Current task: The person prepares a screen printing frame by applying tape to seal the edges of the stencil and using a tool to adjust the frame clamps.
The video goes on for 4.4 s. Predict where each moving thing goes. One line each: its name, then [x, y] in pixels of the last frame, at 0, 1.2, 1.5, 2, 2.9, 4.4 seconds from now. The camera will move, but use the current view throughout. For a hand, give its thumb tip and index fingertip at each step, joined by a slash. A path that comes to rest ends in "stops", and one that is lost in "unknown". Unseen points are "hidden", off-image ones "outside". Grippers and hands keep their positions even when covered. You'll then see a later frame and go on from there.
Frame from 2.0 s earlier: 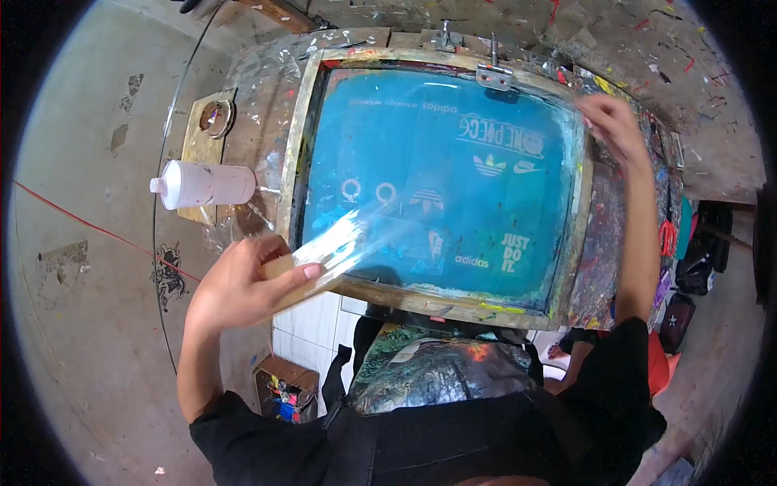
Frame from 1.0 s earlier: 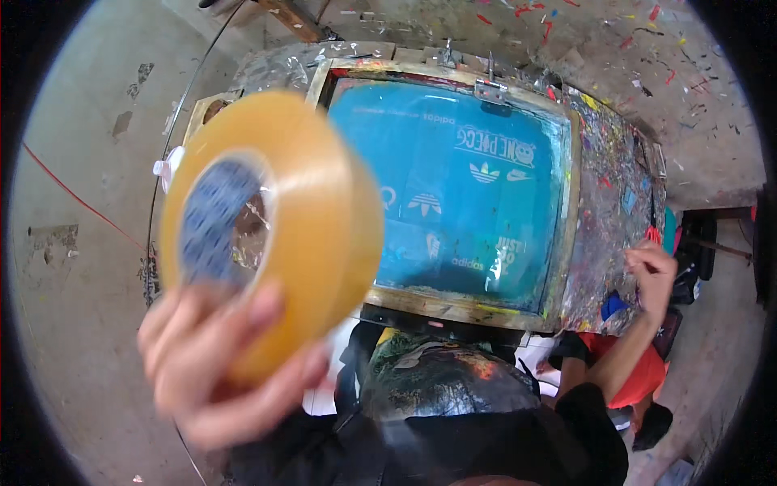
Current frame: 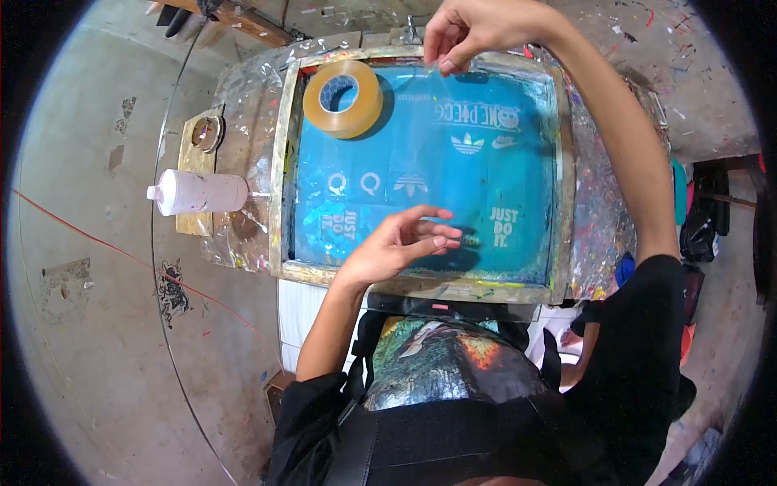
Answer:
roll of clear packing tape: [342, 98] [342, 98] [342, 98] [342, 98] [342, 98] [184, 312]
strip of clear tape: [435, 146] [427, 181] [428, 179] [411, 178] [411, 159] hidden
left hand: [443, 235]/[453, 217] [430, 258]/[419, 256] [430, 259]/[417, 255] [415, 262]/[392, 253] [435, 239]/[412, 233] [277, 452]/[265, 439]
right hand: [443, 74]/[434, 68] [443, 92]/[440, 88] [441, 96]/[434, 86] [434, 94]/[434, 81] [428, 96]/[418, 74] [699, 278]/[696, 285]

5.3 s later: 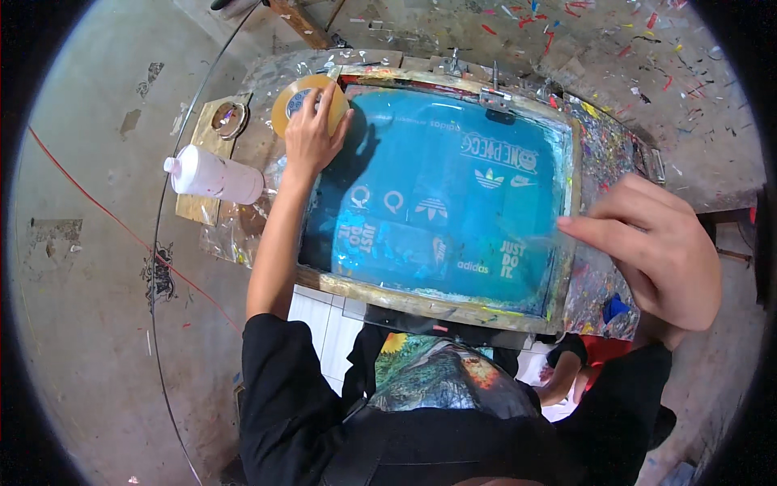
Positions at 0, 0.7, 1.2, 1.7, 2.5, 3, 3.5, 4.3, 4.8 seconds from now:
roll of clear packing tape: [308, 107] [319, 129] stops
strip of clear tape: [540, 233] [447, 188] [431, 209] [428, 214] [428, 212] [430, 212] [430, 214] [428, 220] [428, 220]
left hand: [351, 113]/[333, 83] [422, 266]/[426, 259] [415, 276]/[409, 277] [417, 282]/[411, 284] [416, 278]/[408, 278] [417, 285]/[410, 279] [411, 284]/[403, 280] [439, 302]/[431, 297] [452, 251]/[446, 204]
right hand: [605, 244]/[577, 219] [468, 96]/[462, 96] [445, 115]/[444, 111] [442, 125]/[445, 121] [444, 124]/[443, 117] [442, 133]/[445, 125] [441, 139]/[439, 126] [443, 178]/[424, 155] [437, 138]/[422, 115]

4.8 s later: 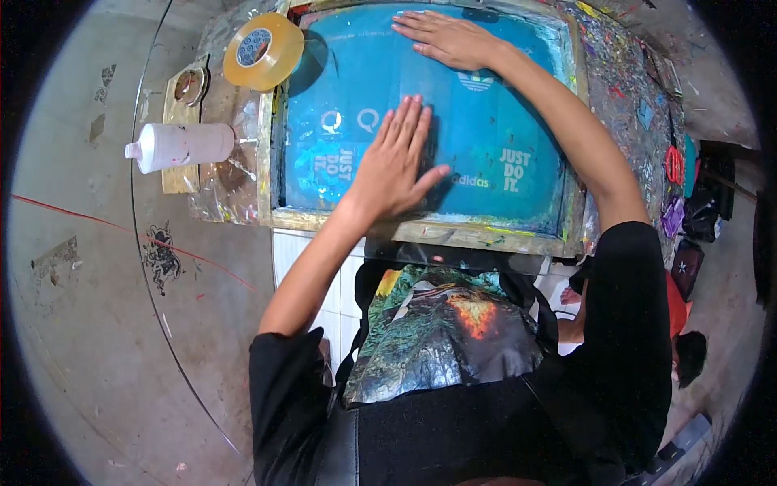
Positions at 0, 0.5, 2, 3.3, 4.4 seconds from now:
roll of clear packing tape: [263, 52] [263, 52] [282, 221] outside [370, 18]
strip of clear tape: hidden hidden hidden [661, 263] [552, 160]
left hand: [445, 166]/[430, 114] [435, 247]/[437, 191] [302, 192]/[285, 183] [409, 28]/[440, 6] [510, 66]/[509, 65]
right hand: [415, 46]/[393, 26] [420, 97]/[395, 69] outside [689, 282]/[702, 269] [592, 258]/[591, 252]

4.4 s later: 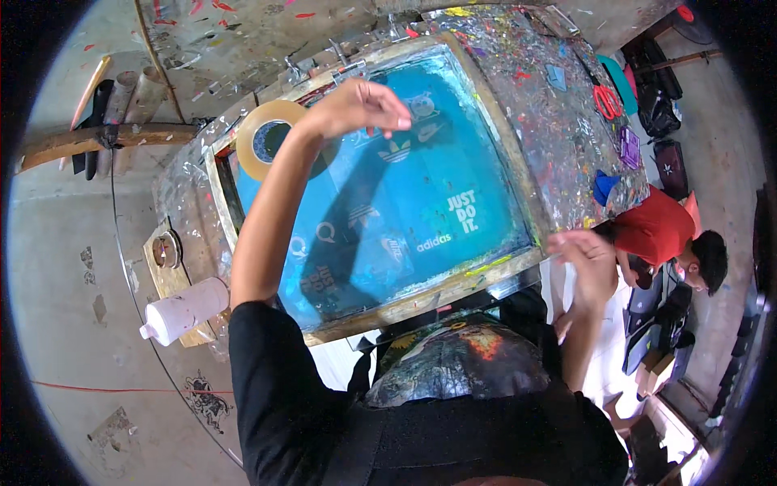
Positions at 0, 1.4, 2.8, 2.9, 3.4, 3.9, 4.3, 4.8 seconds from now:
roll of clear packing tape: [277, 140] [277, 140] [277, 140] [277, 140] [277, 140] [278, 143] [271, 145] [262, 151]
strip of clear tape: [480, 185] [445, 172] [456, 202] [456, 202] hidden hidden hidden hidden
left hand: [403, 127]/[402, 124] [401, 102]/[397, 99] [445, 143]/[425, 112] [444, 137]/[422, 107] [427, 149]/[418, 116] [316, 169]/[287, 144] [308, 167]/[281, 141] [299, 175]/[272, 149]
right hand: [563, 239]/[560, 234] [477, 255]/[497, 236] [465, 268]/[472, 265] [465, 274]/[473, 271] [411, 169]/[411, 154] [520, 38]/[452, 34] [597, 178]/[615, 146] [584, 211]/[610, 174]

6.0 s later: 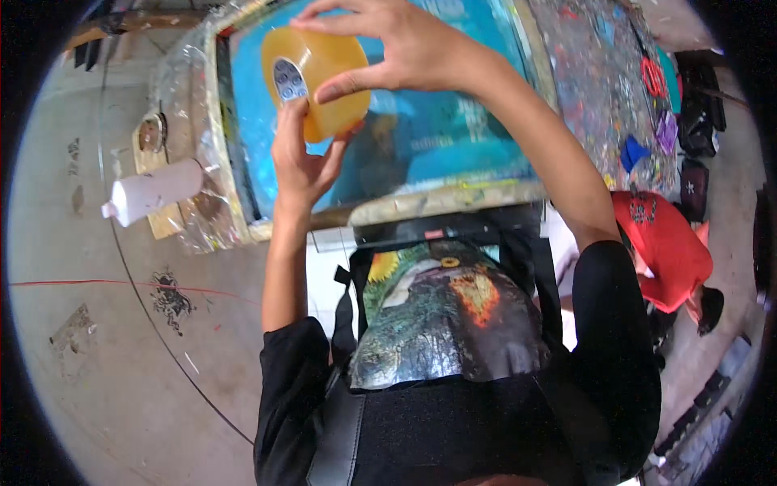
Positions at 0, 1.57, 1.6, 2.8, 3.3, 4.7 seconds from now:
roll of clear packing tape: [316, 80] [361, 143] [357, 142] [286, 235] [115, 256] [276, 34]
left hand: [352, 125]/[319, 99] [393, 203]/[359, 166] [390, 203]/[355, 168] [268, 212]/[284, 203] [199, 398]/[134, 341] [329, 28]/[303, 1]
right hand: [327, 87]/[299, 24] [406, 160]/[404, 146] [405, 161]/[404, 146] [359, 12]/[362, 19] [733, 183]/[730, 186] unknown

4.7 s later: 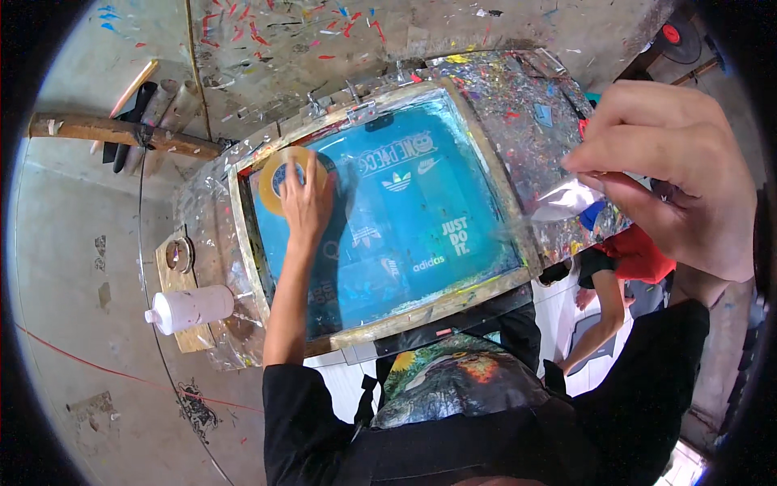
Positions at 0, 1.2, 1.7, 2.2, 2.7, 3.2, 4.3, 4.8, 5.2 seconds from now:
roll of clear packing tape: [291, 180] [294, 181] [294, 181] [294, 181] [294, 181] [294, 181] [294, 181] [294, 183] [332, 313]
strip of clear tape: [556, 203] [462, 201] [457, 202] [459, 203] [464, 196] [460, 201] hidden hidden hidden
left hand: [332, 175]/[310, 151] [427, 132]/[428, 132] [426, 136]/[424, 131] [425, 140]/[425, 136] [425, 136]/[421, 117] [442, 182]/[434, 153] [450, 142]/[422, 119] [318, 212]/[295, 197] [347, 327]/[323, 308]
right hand: [615, 191]/[593, 166] [495, 273]/[495, 273] [488, 275]/[505, 252] [489, 274]/[508, 248] [498, 270]/[514, 245] [449, 261]/[453, 227] [462, 292]/[489, 294] [350, 172]/[342, 159] [449, 247]/[452, 251]

